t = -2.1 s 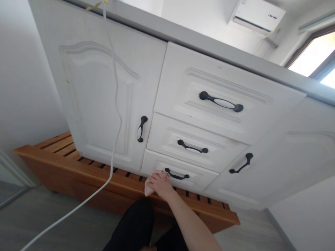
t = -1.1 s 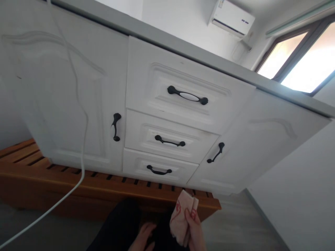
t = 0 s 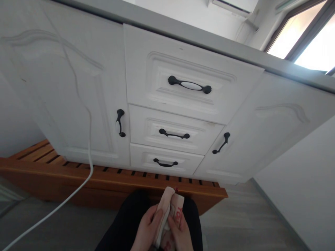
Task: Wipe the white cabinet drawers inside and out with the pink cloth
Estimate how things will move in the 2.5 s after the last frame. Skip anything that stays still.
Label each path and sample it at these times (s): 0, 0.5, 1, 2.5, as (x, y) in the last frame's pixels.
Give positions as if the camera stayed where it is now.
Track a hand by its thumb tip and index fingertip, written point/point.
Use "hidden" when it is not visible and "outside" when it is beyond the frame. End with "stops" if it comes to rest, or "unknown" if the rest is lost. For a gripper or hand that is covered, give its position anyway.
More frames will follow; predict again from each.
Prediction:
pink cloth: (169, 215) (169, 218) (168, 220) (174, 207)
left hand: (162, 209)/(164, 208) (158, 206)/(166, 208) (168, 225)/(171, 210) (166, 215)/(162, 201)
right hand: (170, 216)/(170, 209) (169, 216)/(172, 206) (168, 220)/(169, 214) (177, 208)/(179, 200)

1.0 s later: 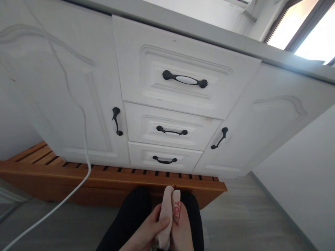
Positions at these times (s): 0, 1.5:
pink cloth: (169, 215) (174, 202)
left hand: (168, 219)/(171, 205) (166, 209)/(162, 197)
right hand: (169, 214)/(169, 209) (177, 203)/(179, 195)

